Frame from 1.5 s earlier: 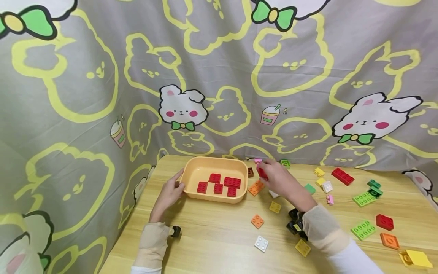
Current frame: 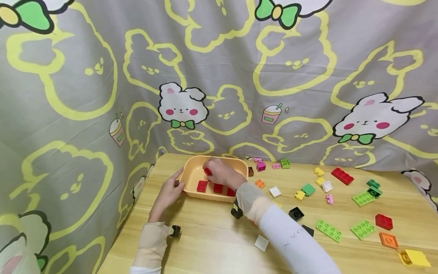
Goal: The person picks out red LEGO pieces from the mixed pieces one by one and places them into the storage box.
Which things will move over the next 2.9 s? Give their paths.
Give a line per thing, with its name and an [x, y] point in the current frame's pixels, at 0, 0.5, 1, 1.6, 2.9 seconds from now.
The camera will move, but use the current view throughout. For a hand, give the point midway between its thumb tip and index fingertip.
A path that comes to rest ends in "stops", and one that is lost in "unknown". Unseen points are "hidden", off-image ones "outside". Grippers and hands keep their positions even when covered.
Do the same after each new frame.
small red square brick: [208, 172] [198, 170] [198, 172] [202, 174] [202, 174]
right hand: [206, 175] [198, 173] [199, 176] [201, 166] [309, 180]

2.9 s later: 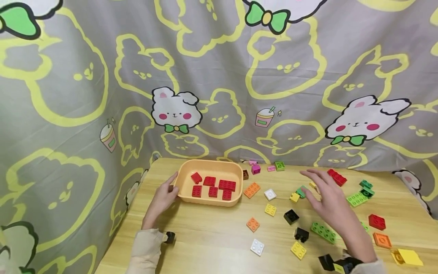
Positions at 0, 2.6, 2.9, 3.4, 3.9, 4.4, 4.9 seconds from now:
thick red square brick: [377, 221] [373, 213] [359, 208] [334, 202] [304, 195] [271, 184] [242, 175]
right hand: [303, 182] [367, 213] [356, 209] [330, 204] [300, 196] [266, 186] [237, 178]

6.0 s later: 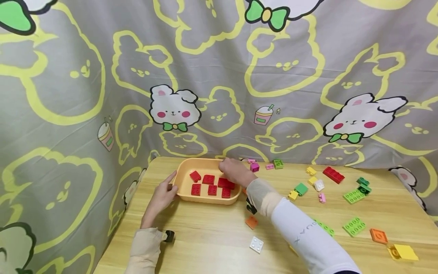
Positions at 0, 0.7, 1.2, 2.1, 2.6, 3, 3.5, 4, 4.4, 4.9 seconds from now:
long red rectangular brick: [333, 175] [333, 175] [333, 175] [333, 175] [333, 175] [330, 173] [330, 173] [329, 170] [317, 170] [297, 174]
right hand: [223, 175] [226, 177] [229, 172] [295, 166] [320, 168] [327, 172] [331, 174] [324, 169] [315, 170] [292, 173]

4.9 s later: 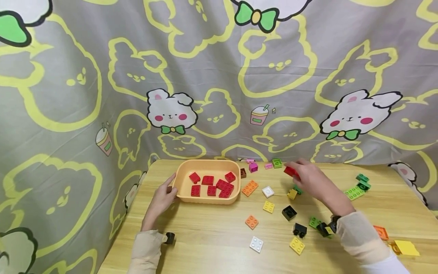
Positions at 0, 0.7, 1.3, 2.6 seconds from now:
long red rectangular brick: [292, 173] [245, 170] [222, 168] hidden
right hand: [290, 172] [244, 169] [221, 170] unknown

